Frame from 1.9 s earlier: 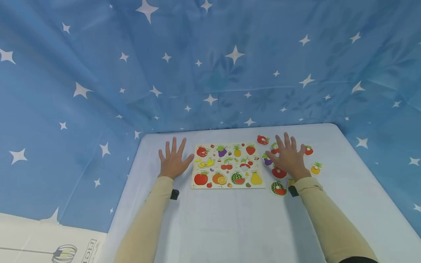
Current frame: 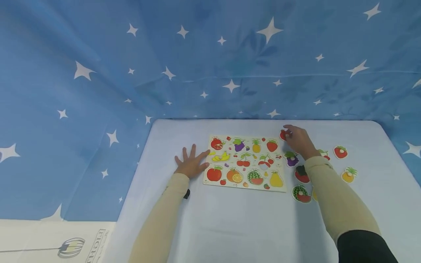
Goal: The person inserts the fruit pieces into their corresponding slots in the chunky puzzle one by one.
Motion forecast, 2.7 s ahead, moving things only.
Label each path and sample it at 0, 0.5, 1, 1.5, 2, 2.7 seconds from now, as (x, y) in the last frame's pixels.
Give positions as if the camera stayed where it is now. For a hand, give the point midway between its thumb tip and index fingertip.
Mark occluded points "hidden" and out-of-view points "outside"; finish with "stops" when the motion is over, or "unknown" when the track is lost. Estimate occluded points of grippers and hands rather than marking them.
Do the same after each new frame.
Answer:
red pomegranate puzzle piece: (285, 135) (284, 136) (274, 131) (243, 131) (219, 137) (212, 142)
right hand: (289, 132) (289, 132) (280, 126) (250, 129) (225, 135) (217, 142)

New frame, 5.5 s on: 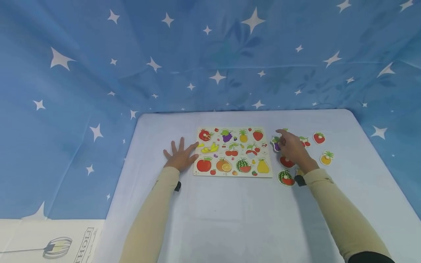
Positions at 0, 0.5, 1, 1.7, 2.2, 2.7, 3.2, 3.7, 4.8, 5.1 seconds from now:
purple grapes puzzle piece: (276, 145) (266, 137) (238, 133) (225, 135) stops
yellow pineapple puzzle piece: (326, 159) (326, 159) (326, 159) (326, 159) (326, 159) (326, 159) (326, 159) (326, 159) (307, 144) (284, 135)
right hand: (281, 138) (270, 128) (242, 124) (226, 127) (226, 130) (228, 126) (279, 122) (323, 135) (314, 138) (289, 131)

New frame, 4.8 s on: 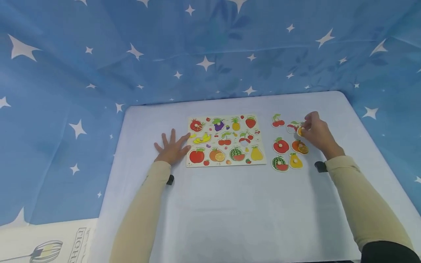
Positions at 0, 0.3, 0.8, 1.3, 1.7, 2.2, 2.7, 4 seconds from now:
yellow pineapple puzzle piece: (301, 131) (277, 123) (243, 121) (234, 125) stops
right hand: (308, 125) (282, 119) (246, 116) (237, 120) (234, 118) (259, 106) (306, 108) (317, 116)

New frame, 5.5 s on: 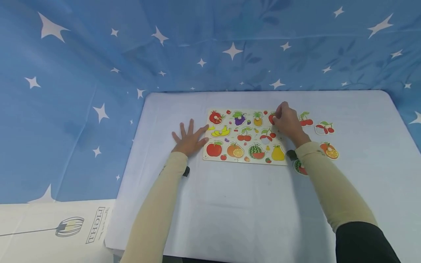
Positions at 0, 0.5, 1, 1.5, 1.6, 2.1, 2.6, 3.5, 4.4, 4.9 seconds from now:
red cherries puzzle piece: (306, 120) (306, 120) (306, 120) (306, 120) (306, 120) (306, 120) (306, 120) (285, 120) (243, 134) (242, 133)
right hand: (279, 115) (280, 106) (321, 112) (341, 122) (341, 122) (339, 124) (314, 112) (290, 109) (243, 126) (239, 127)

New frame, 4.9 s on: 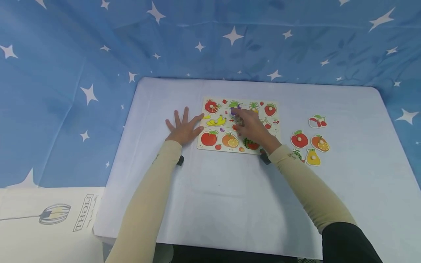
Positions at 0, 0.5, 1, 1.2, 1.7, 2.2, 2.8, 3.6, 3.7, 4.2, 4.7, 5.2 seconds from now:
red and white lychee puzzle piece: (317, 122) (317, 122) (317, 122) (317, 122) (316, 121) (309, 116) (277, 121) (262, 125) stops
right hand: (235, 118) (271, 107) (323, 105) (327, 108) (330, 112) (320, 106) (285, 109) (265, 115) (264, 114) (299, 120) (315, 130) (303, 132)

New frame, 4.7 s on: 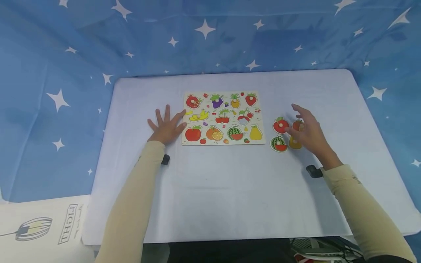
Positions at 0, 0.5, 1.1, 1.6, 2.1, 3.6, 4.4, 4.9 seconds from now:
red apple puzzle piece: (281, 126) (279, 126) (267, 123) (230, 124) (193, 133) stops
right hand: (293, 117) (283, 119) (272, 112) (233, 113) (194, 123) (187, 125) (266, 114) (303, 121)

